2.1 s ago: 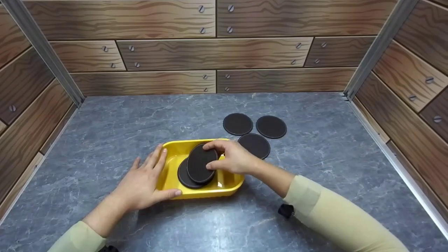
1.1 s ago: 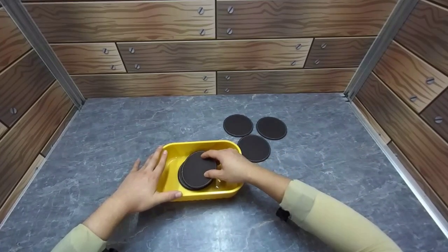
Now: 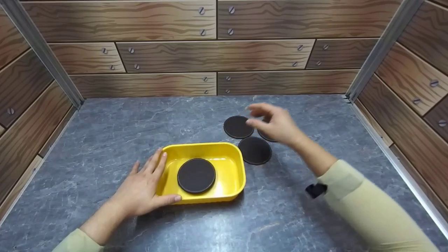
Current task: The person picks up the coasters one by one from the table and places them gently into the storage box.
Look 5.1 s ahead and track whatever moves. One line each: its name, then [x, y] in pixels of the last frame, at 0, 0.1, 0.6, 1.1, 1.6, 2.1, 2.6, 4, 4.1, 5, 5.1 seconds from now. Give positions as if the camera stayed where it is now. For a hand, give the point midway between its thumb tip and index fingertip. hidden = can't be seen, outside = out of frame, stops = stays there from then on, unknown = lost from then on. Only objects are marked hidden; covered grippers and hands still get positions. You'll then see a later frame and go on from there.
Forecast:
right hand: [253, 120] [261, 114] [278, 113] [281, 122] [280, 125] [279, 127] [279, 129] stops

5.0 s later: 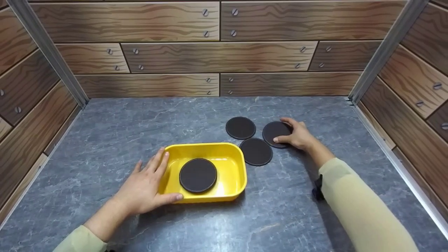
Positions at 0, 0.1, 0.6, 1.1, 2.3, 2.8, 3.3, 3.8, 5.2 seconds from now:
round black coaster: [278, 134] [280, 135] [286, 139] [285, 133] [224, 150] [208, 163] [202, 170] [200, 170] [198, 174]
right hand: [282, 132] [283, 132] [291, 138] [293, 130] [236, 147] [219, 159] [213, 166] [212, 167] [268, 144]

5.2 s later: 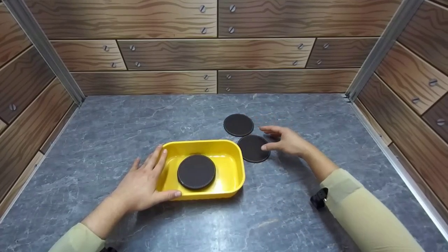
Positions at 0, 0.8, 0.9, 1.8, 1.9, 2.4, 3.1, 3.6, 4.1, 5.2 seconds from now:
round black coaster: [253, 148] [253, 149] [254, 149] [254, 149] [254, 149] [255, 147] [256, 148] [259, 150] [267, 146] [258, 136]
right hand: [266, 141] [263, 146] [263, 146] [262, 148] [262, 148] [263, 148] [263, 148] [268, 148] [276, 144] [268, 133]

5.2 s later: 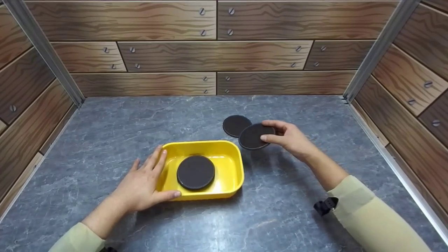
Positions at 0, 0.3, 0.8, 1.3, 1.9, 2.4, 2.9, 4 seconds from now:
round black coaster: [257, 137] [247, 136] [227, 143] [213, 152] [202, 165] [199, 168] [196, 170] [196, 170]
right hand: [267, 134] [257, 133] [238, 140] [224, 149] [211, 160] [208, 163] [220, 143] [247, 122]

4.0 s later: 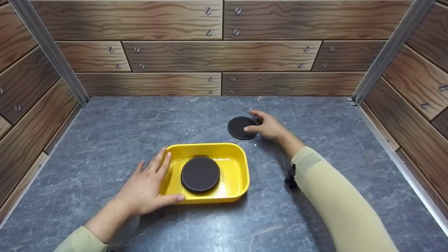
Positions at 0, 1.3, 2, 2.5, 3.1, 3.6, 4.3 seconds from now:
round black coaster: [243, 128] [247, 137] [266, 147] [273, 144] [257, 133] [226, 144] [205, 167]
right hand: [253, 124] [251, 137] [271, 144] [278, 139] [267, 130] [238, 140] [215, 160]

